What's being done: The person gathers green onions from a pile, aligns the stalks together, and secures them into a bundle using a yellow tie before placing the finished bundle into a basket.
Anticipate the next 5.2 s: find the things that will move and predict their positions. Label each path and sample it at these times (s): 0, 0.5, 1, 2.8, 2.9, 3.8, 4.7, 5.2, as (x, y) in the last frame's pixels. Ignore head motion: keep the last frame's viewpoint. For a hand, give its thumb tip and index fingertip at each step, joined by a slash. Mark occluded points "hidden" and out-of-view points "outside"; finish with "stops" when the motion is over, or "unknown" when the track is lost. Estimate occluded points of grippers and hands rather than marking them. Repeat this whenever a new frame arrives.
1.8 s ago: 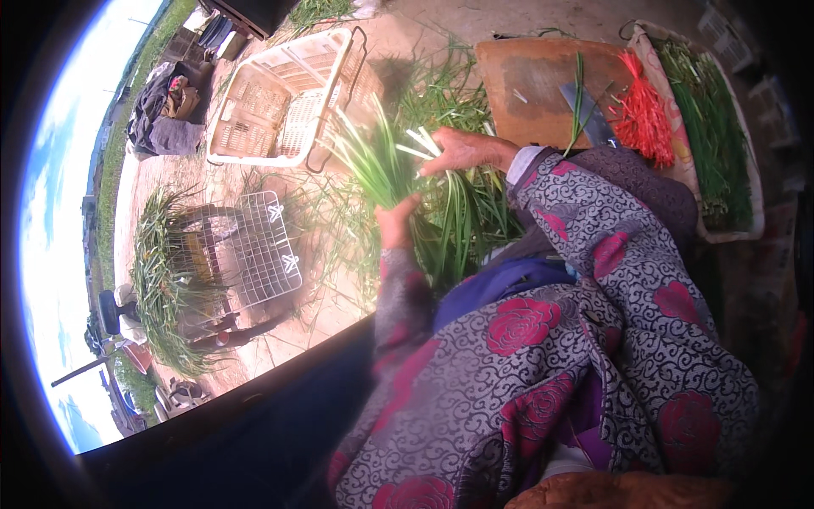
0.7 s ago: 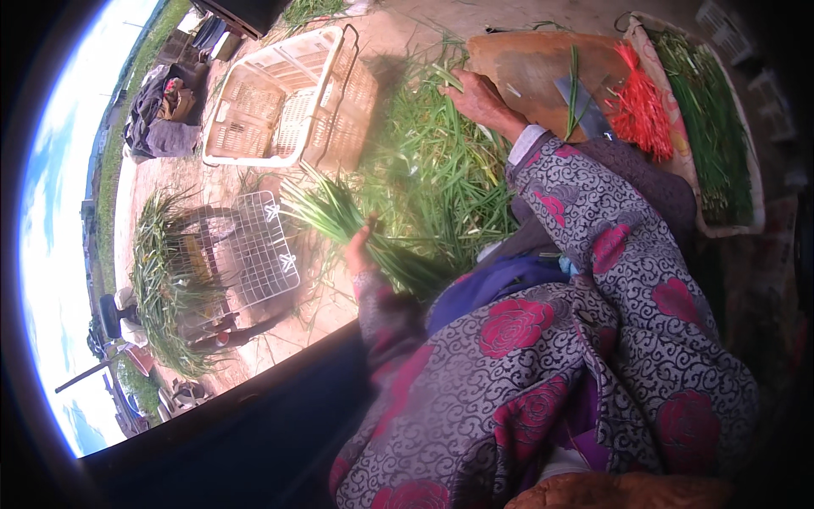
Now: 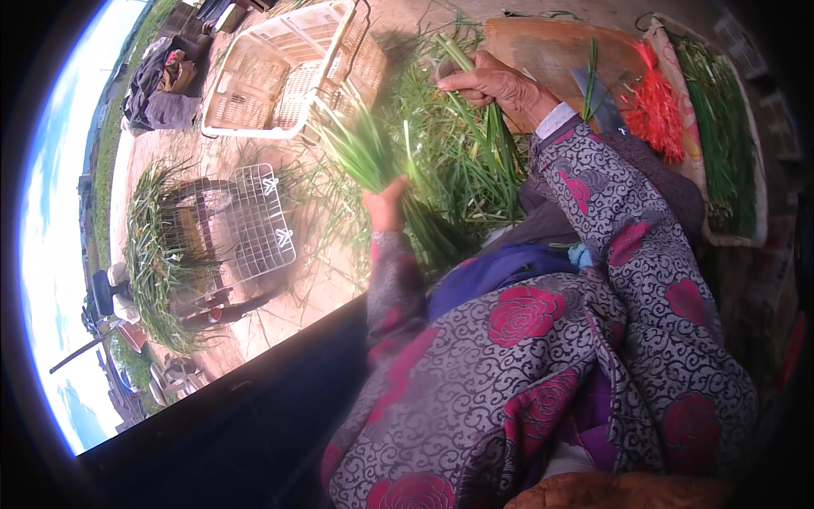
bunch of green onions: (380, 176) (372, 184) (390, 192) (388, 183) (381, 190) (348, 214) (390, 173) (392, 168)
bunch of green onions: (491, 112) (468, 133) (466, 142) (479, 131) (473, 133) (510, 106) (502, 136) (465, 155)
left hand: (403, 176)/(389, 166) (388, 190)/(386, 173) (402, 206)/(408, 187) (400, 195)/(394, 180) (396, 197)/(390, 181) (359, 214)/(363, 202) (411, 175)/(397, 159) (416, 170)/(399, 155)
right hand: (444, 103)/(446, 99) (424, 109)/(435, 121) (412, 99)/(422, 107) (422, 108)/(433, 116) (422, 105)/(434, 115) (476, 64)/(486, 61) (458, 125)/(460, 111) (423, 148)/(420, 140)

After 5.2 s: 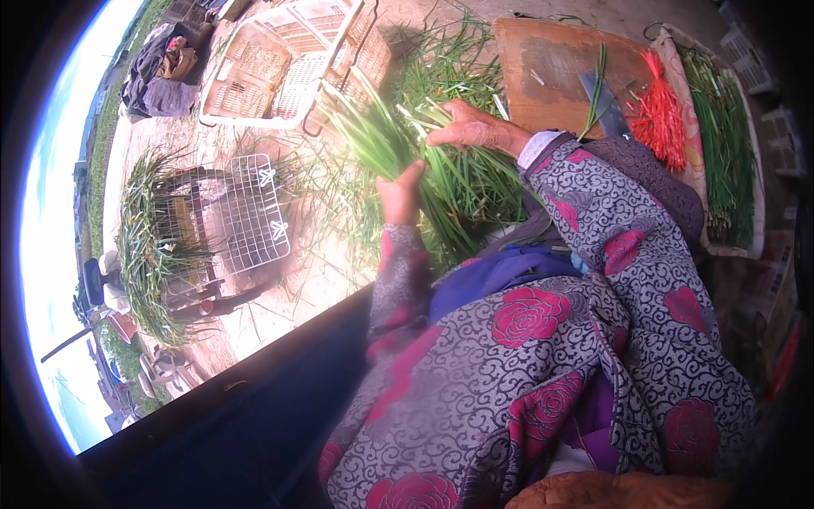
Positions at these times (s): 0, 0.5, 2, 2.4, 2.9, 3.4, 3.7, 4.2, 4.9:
bunch of green onions: (397, 163) (367, 168) (384, 182) (385, 187) (374, 190) (379, 186) (372, 188) (394, 180) (395, 173)
bunch of green onions: (473, 153) (486, 153) (497, 131) (493, 143) (504, 126) (503, 115) (508, 111) (485, 141) (483, 136)
left hand: (422, 165)/(405, 150) (389, 171)/(380, 163) (388, 186)/(403, 181) (392, 188)/(402, 188) (378, 194)/(394, 189) (392, 188)/(396, 173) (382, 188)/(390, 175) (408, 183)/(411, 175) (422, 173)/(411, 170)
right hand: (432, 143)/(427, 135) (455, 142)/(432, 133) (444, 103)/(445, 90) (434, 133)/(441, 136) (455, 100)/(462, 88) (461, 67)/(464, 82) (467, 71)/(472, 79) (433, 123)/(439, 122) (429, 107)/(440, 101)

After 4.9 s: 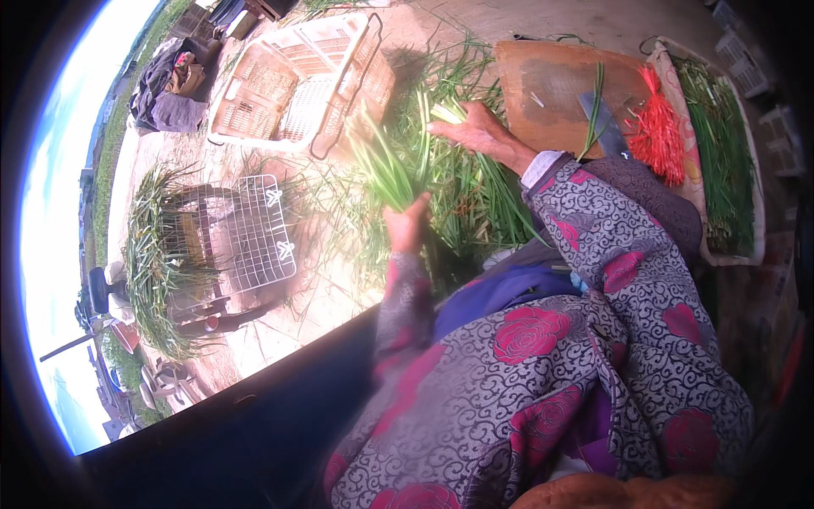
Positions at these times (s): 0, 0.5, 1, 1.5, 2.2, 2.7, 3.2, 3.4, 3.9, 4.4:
bunch of green onions: (401, 195) (416, 188) (417, 185) (385, 206) (416, 189) (423, 186) (418, 189) (423, 193) (395, 195) (417, 189)
bunch of green onions: (486, 159) (495, 167) (494, 173) (516, 152) (474, 173) (481, 163) (481, 158) (484, 162) (503, 154) (479, 175)
left hand: (427, 194)/(416, 192) (437, 188)/(431, 182) (434, 185)/(434, 180) (393, 202)/(393, 201) (429, 186)/(432, 183) (423, 181)/(437, 178) (427, 188)/(431, 189) (435, 194)/(440, 197) (412, 193)/(413, 194) (437, 188)/(436, 185)
right hand: (434, 130)/(445, 124) (450, 158)/(457, 152) (451, 166)/(461, 161) (472, 143)/(476, 135) (438, 129)/(435, 137) (444, 131)/(448, 131) (437, 122)/(438, 111) (437, 143)/(443, 135) (460, 123)/(468, 114) (436, 153)/(440, 150)

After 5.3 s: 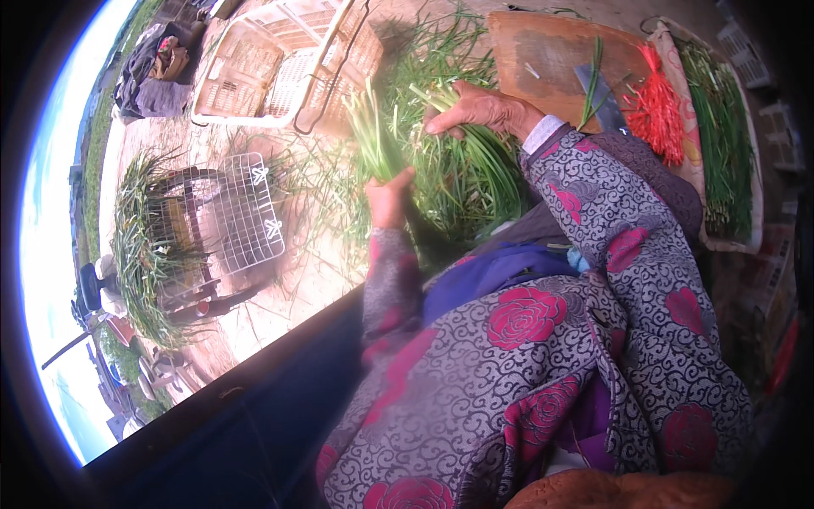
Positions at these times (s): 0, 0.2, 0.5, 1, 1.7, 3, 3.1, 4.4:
bunch of green onions: (384, 171) (375, 176) (377, 174) (382, 169) (403, 165) (391, 165) (387, 168) (398, 162)
bunch of green onions: (481, 140) (491, 125) (481, 141) (484, 133) (471, 140) (475, 139) (483, 137) (478, 144)
left hand: (409, 169)/(404, 166) (397, 173)/(392, 173) (400, 170)/(394, 171) (405, 168)/(399, 166) (420, 164)/(426, 159) (415, 163)/(413, 163) (409, 166)/(406, 166) (415, 160)/(415, 156)
right hand: (429, 129)/(430, 125) (452, 85)/(447, 87) (427, 118)/(435, 107) (437, 112)/(441, 113) (430, 111)/(435, 113) (436, 119)/(440, 114) (439, 122)/(443, 114) (437, 123)/(437, 117)

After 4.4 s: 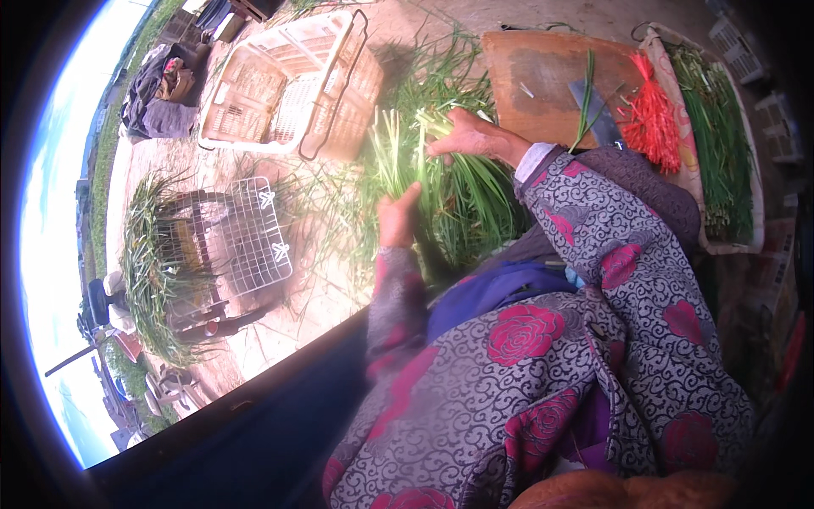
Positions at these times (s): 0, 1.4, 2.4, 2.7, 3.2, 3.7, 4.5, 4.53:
bunch of green onions: (398, 188) (401, 179) (378, 197) (405, 190) stops
bunch of green onions: (473, 168) (470, 167) (496, 159) (466, 168) (474, 170) (475, 171) (477, 162) (467, 162)
left hand: (415, 186)/(414, 181) (424, 175)/(420, 170) (399, 190)/(395, 184) (414, 184)/(424, 182) (422, 180)/(421, 174) stops
right hand: (433, 150)/(433, 144) (426, 145)/(434, 136) (454, 145)/(456, 135) (418, 153)/(422, 143) (423, 154)/(428, 148) (419, 158)/(427, 143) (429, 149)/(432, 139) (427, 148)/(430, 140)

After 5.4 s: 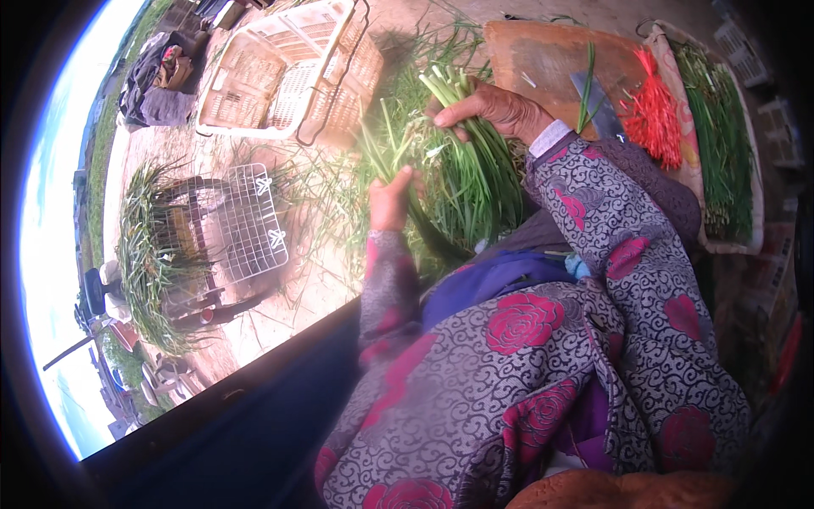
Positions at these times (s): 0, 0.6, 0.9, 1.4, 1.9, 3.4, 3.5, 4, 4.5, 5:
bunch of green onions: (389, 178) (421, 159) (406, 159) (403, 169) (402, 170) (435, 144) (408, 159) (391, 166) (420, 157) (421, 150)
bunch of green onions: (481, 140) (468, 154) (466, 148) (464, 152) (482, 117) (492, 113) (495, 111) (484, 133) (476, 131) (478, 156)
left hand: (408, 166)/(411, 160) (436, 157)/(437, 156) (411, 155)/(425, 153) (411, 155)/(425, 151) (422, 173)/(417, 170) (455, 148)/(453, 149) (428, 155)/(427, 157) (386, 155)/(399, 150) (420, 146)/(435, 143) (431, 147)/(437, 138)
right hand: (443, 120)/(435, 116) (425, 130)/(430, 123) (430, 116)/(431, 117) (431, 121)/(433, 118) (463, 71)/(463, 74) (474, 62)/(478, 62) (486, 52)/(489, 53) (456, 92)/(454, 92) (447, 99)/(441, 100) (435, 133)/(441, 123)

